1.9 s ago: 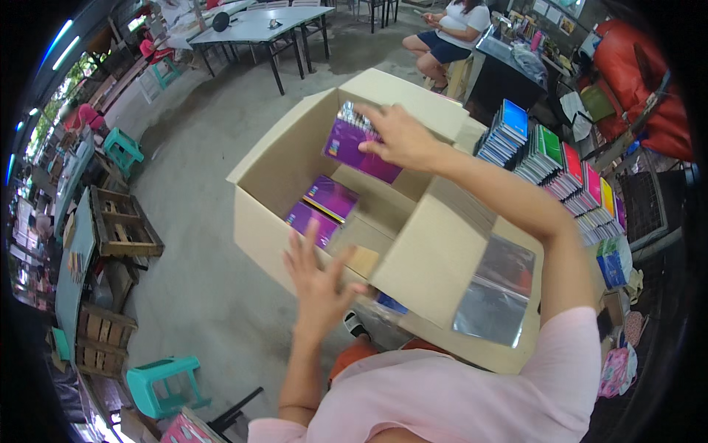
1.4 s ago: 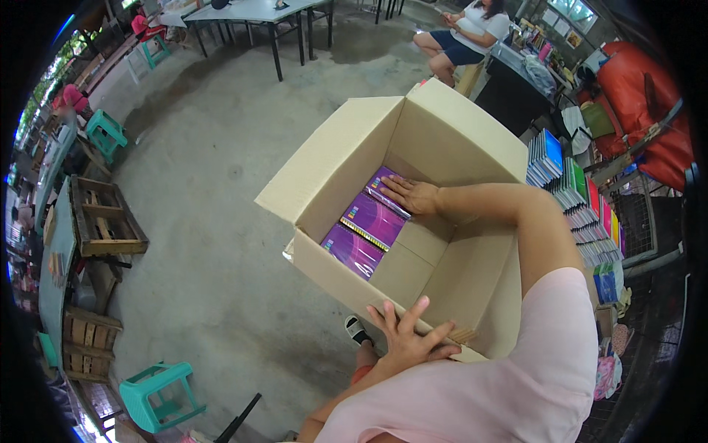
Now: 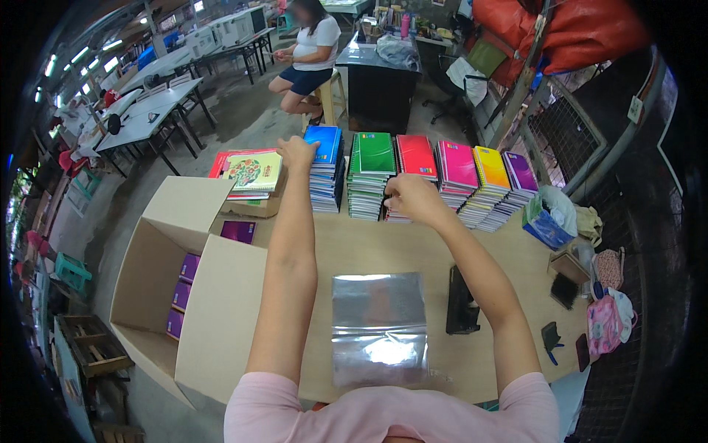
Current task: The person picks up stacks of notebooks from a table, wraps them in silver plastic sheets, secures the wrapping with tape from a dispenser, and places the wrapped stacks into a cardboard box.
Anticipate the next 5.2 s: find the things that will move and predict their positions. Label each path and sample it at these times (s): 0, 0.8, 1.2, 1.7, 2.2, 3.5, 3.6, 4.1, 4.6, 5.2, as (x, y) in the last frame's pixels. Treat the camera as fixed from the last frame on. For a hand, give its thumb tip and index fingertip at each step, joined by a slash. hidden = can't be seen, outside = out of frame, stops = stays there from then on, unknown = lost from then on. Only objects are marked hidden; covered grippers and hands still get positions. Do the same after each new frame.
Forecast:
stack of assorted colored spiral notebooks: (322, 144) (362, 226) (367, 243) (364, 254) (381, 266) (404, 290) (401, 288) (406, 278) (419, 292) (408, 300)
left hand: (316, 143)/(296, 140) (343, 218)/(357, 211) (350, 230)/(365, 225) (342, 240)/(357, 237) (373, 255)/(380, 250) (400, 284)/(403, 278) (395, 282)/(398, 276) (403, 271)/(399, 261) (405, 290)/(419, 283) (405, 299)/(404, 285)
right hand: (387, 203)/(392, 195) (416, 146)/(432, 131) (392, 177)/(398, 154) (393, 192)/(382, 174) (430, 203)/(436, 191) (486, 181)/(496, 172) (481, 187)/(490, 174) (515, 170)/(518, 160) (423, 334)/(414, 313) (506, 177)/(517, 171)

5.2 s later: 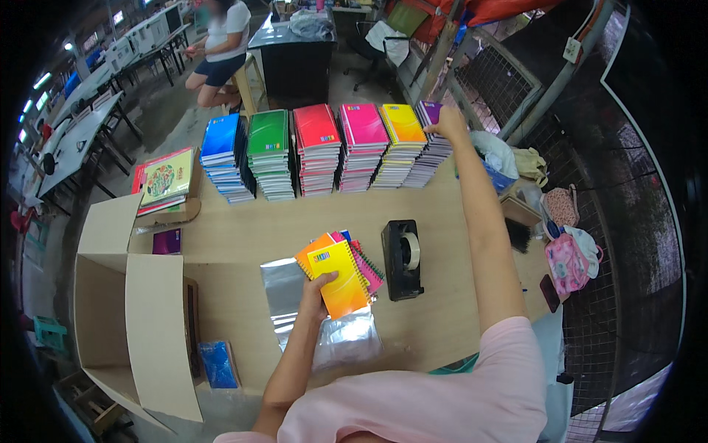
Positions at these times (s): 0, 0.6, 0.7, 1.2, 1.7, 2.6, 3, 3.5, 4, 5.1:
stack of assorted colored spiral notebooks: (338, 276) (339, 273) (344, 282) (380, 351) (365, 305) (322, 319) (324, 319) (324, 322) (340, 320) (319, 309)
left hand: (334, 275)/(333, 261) (335, 269)/(329, 256) (330, 270)/(340, 260) (365, 370)/(375, 342) (305, 346)/(292, 300) (328, 329)/(307, 294) (330, 338)/(314, 303) (331, 341)/(310, 305) (298, 336)/(272, 292) (299, 342)/(274, 309)
right hand: (428, 127)/(440, 120) (420, 201)/(401, 165) (382, 271)/(360, 240) (414, 318)/(380, 321) (369, 321)/(369, 293) (312, 334)/(338, 300) (313, 333)/(344, 293) (320, 323)/(336, 300) (331, 315)/(340, 288) (320, 294)/(329, 274)

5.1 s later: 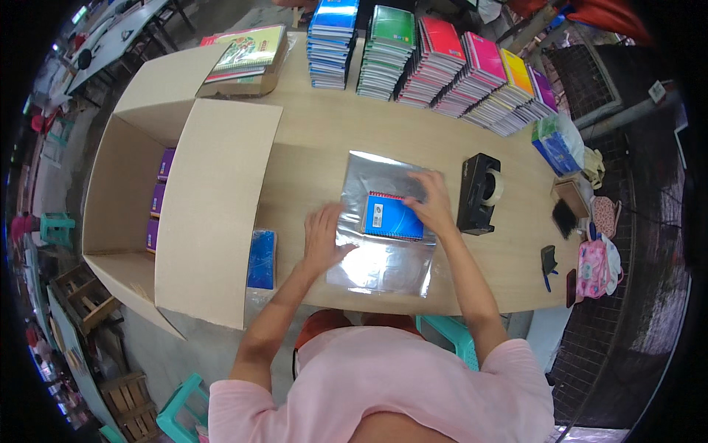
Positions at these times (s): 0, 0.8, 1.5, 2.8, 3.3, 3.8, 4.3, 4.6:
left hand: (357, 248)/(342, 205) (376, 261)/(374, 248) (402, 258)/(410, 227) (404, 254)/(412, 222) (396, 241)/(409, 226) (399, 237)/(393, 219) (379, 257)/(381, 233) (378, 226)/(386, 208)
right hand: (400, 200)/(413, 182) (408, 266)/(412, 264) (409, 190)/(418, 195) (403, 179)/(401, 172) (402, 209)/(396, 204) (400, 215)/(394, 209) (394, 233)/(392, 209) (391, 234)/(391, 209)

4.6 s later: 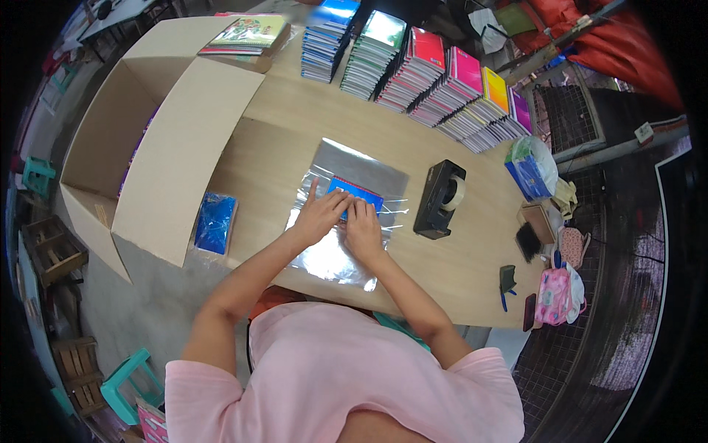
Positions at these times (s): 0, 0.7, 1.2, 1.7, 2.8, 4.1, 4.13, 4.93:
stack of assorted colored spiral notebooks: (355, 199) (351, 203) (356, 203) (351, 202) (371, 204) stops
silvery plastic wrapping sheet: (350, 206) (349, 206) (355, 206) (351, 204) (371, 203) stops
left hand: (335, 213)/(346, 197) (331, 218)/(343, 199) (339, 220)/(350, 201) (339, 219)/(349, 198) (360, 231)/(340, 189) (341, 222)/(373, 212) (346, 222)/(373, 210) (372, 213)/(366, 204)
right hand: (347, 223)/(350, 198) (434, 229)/(438, 227) (430, 239)/(424, 240) (355, 207)/(380, 190) (366, 217)/(393, 187) (366, 203)/(378, 162) (365, 202)/(381, 160) (367, 200)/(381, 157)

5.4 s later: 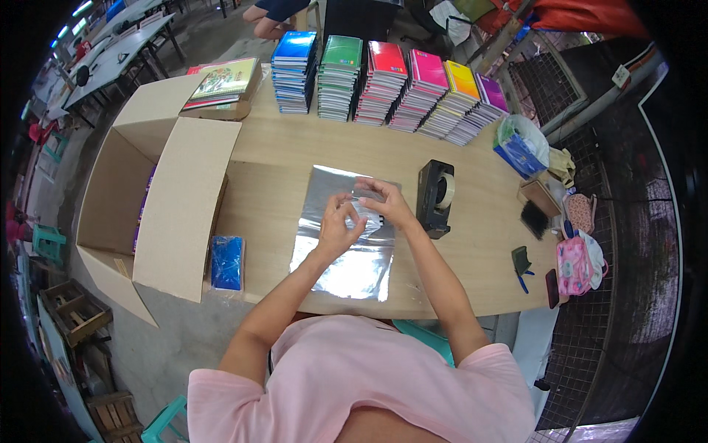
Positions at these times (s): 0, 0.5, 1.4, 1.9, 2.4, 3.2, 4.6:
stack of assorted colored spiral notebooks: (364, 214) (363, 215) (361, 215) (363, 212) (367, 203) stops
silvery plastic wrapping sheet: (364, 214) (363, 215) (361, 215) (363, 212) (367, 203) stops
left hand: (364, 219)/(353, 213) (362, 218)/(360, 210) (360, 220)/(359, 217) (365, 224)/(360, 182) (358, 225)/(346, 190) (364, 224)/(354, 180) (354, 231)/(362, 206)
right hand: (362, 199)/(361, 179) (370, 228)/(369, 220) (402, 232)/(397, 237) (362, 231)/(367, 244) (364, 218)/(387, 189) (402, 190)/(371, 182) (385, 212)/(382, 197)

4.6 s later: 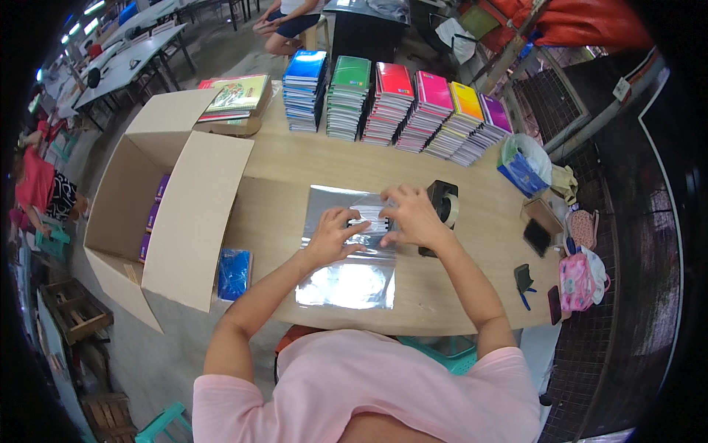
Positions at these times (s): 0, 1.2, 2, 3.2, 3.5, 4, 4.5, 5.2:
stack of assorted colored spiral notebooks: (370, 220) (374, 217) (373, 220) (373, 222) (374, 224) (373, 223) (386, 242) (318, 281)
silvery plastic wrapping sheet: (370, 220) (374, 217) (373, 220) (373, 222) (374, 224) (373, 223) (386, 242) (318, 281)
left hand: (360, 248)/(369, 224) (370, 244)/(382, 222) (376, 221)/(363, 208) (369, 225)/(371, 219) (371, 225)/(372, 223) (373, 229)/(361, 199) (387, 283)/(419, 278) (237, 377)/(236, 297)
right hand: (391, 231)/(388, 217) (367, 219)/(372, 183) (388, 190)/(387, 182) (444, 253)/(442, 258) (413, 249)/(408, 253) (379, 232)/(379, 246) (408, 238)/(382, 240) (309, 228)/(268, 225)

